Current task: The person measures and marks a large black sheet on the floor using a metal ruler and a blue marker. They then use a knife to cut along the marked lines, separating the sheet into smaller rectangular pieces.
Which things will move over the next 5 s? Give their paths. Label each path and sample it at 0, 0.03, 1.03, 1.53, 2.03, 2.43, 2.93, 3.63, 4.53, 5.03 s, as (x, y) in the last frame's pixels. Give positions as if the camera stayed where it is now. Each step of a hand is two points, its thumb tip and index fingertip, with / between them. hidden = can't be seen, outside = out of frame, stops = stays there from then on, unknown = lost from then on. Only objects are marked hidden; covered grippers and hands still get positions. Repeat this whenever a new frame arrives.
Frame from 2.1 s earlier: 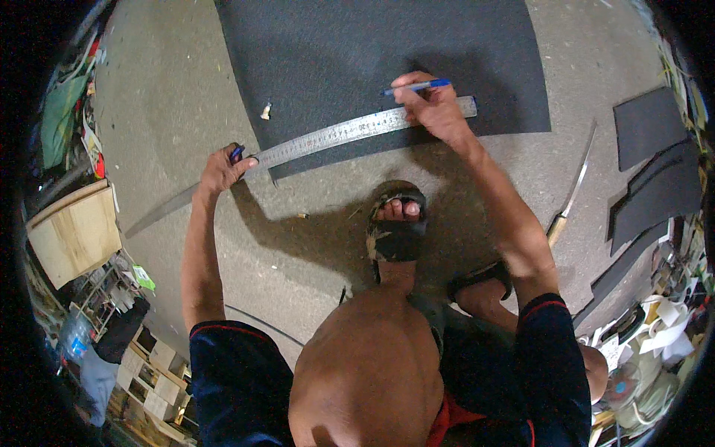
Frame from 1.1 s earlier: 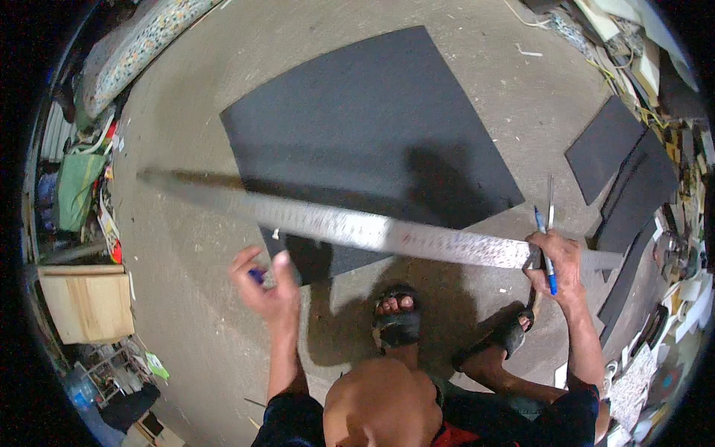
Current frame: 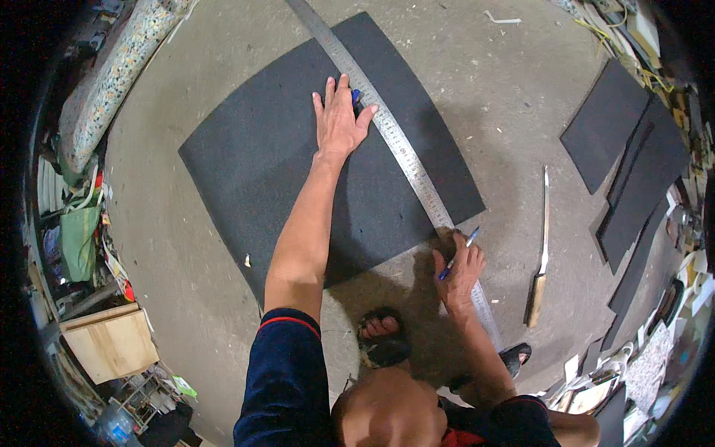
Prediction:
long metal ruler: (400, 148) (400, 147) (429, 170) (432, 175) (398, 134) (397, 134) (393, 136) (383, 119) (392, 132) (388, 128)
blue and white pen: (459, 254) (460, 254) (456, 249) (458, 249) (472, 249) (489, 240) stops
long knife with wooden handle: (544, 255) (544, 255) (544, 255) (544, 255) (544, 255) (546, 241) (527, 211) (405, 113) (395, 105) (373, 82)
right hand: (439, 252)/(456, 235) (441, 252)/(456, 234) (438, 249)/(450, 229) (439, 249)/(453, 229) (459, 251)/(467, 228) (529, 267)/(553, 246) (512, 249)/(528, 238) (406, 154)/(421, 133) (405, 140)/(407, 106) (389, 118)/(383, 82)

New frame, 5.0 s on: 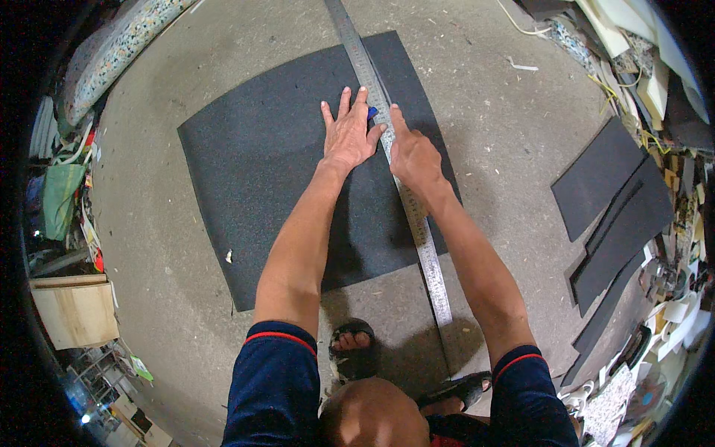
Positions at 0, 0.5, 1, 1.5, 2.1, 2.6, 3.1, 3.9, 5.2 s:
long metal ruler: (397, 158) (394, 154) (399, 158) (408, 180) (414, 210) (416, 206) (416, 206) (383, 180) (378, 203)
long knife with wooden handle: (392, 110) (394, 110) (384, 84) (423, 206) (452, 337) (536, 271) stops
small blue tape measure: (373, 112) (372, 112) (372, 112) (368, 111) (362, 105) (358, 191) (289, 196) (252, 215) (323, 114)
black sheet strip: hidden hidden hidden hidden (430, 171) (423, 151) (590, 146) (568, 158) (568, 158)
right hand: (395, 145)/(397, 109) (402, 145)/(400, 108) (387, 118)/(387, 83) (428, 238)/(426, 200) (459, 363)/(461, 342) (468, 237)/(484, 227) (552, 236)/(566, 234) (412, 309)/(433, 303) (406, 298)/(425, 288)

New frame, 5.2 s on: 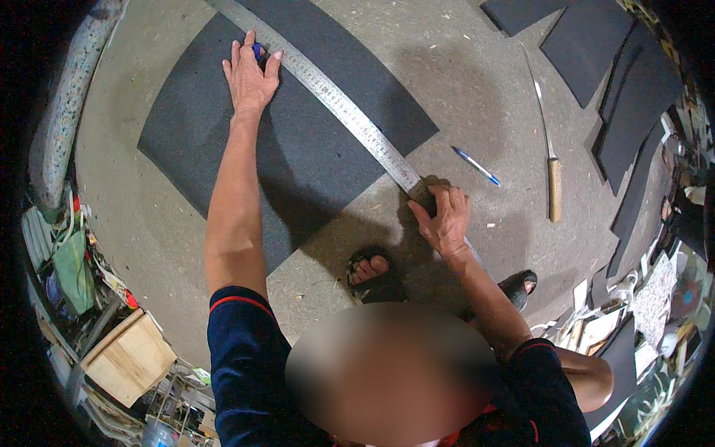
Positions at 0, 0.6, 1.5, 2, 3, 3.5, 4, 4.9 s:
long metal ruler: (344, 111) (327, 92) (317, 84) (321, 83) (330, 89) (313, 71) (316, 73) (341, 98)
long knife with wooden handle: (550, 143) (550, 143) (550, 143) (550, 143) (532, 115) (307, 41) (301, 38) (374, 113)
small blue tape measure: (258, 51) (266, 53) (263, 52) (268, 52) stops
left hand: (279, 53)/(250, 32) (281, 56)/(251, 35) (293, 60)/(250, 35) (294, 60)/(252, 34) (303, 74)/(249, 35) stops
right hand: (414, 205)/(431, 188) (414, 204)/(430, 187) (414, 204)/(430, 186) (417, 206)/(432, 187) (523, 156)/(533, 127) (320, 62)/(308, 35) (312, 57)/(299, 33) (394, 143)/(368, 106)

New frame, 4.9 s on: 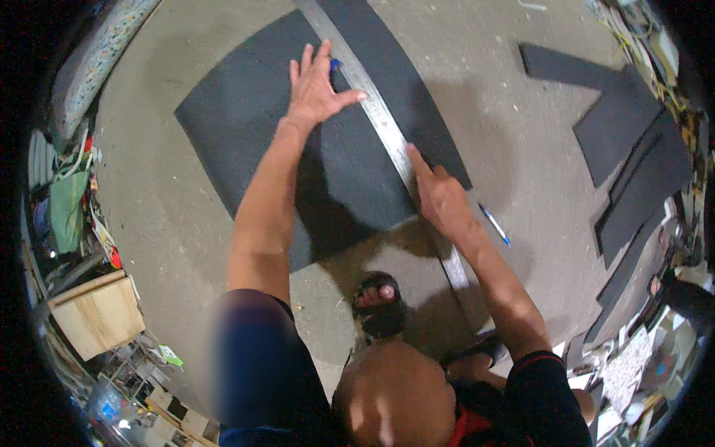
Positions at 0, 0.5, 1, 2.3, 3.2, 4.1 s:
long metal ruler: (388, 132) (397, 157) (390, 146) (401, 139) (363, 127) (362, 129)
long knife with wooden handle: (413, 154) (471, 296) (547, 201) stops
small blue tape measure: (334, 66) (327, 62) (349, 126) (244, 189) (315, 84) (320, 84)
left hand: (361, 97)/(323, 42) (357, 92)/(319, 40) (363, 128)/(336, 103) (269, 181)/(240, 193) (333, 91)/(300, 66) (332, 89)/(301, 64)
right hand: (425, 186)/(412, 148) (482, 319)/(481, 298) (472, 173)/(490, 159) (434, 236)/(453, 222) (418, 247)/(436, 235) (416, 236)/(433, 225)

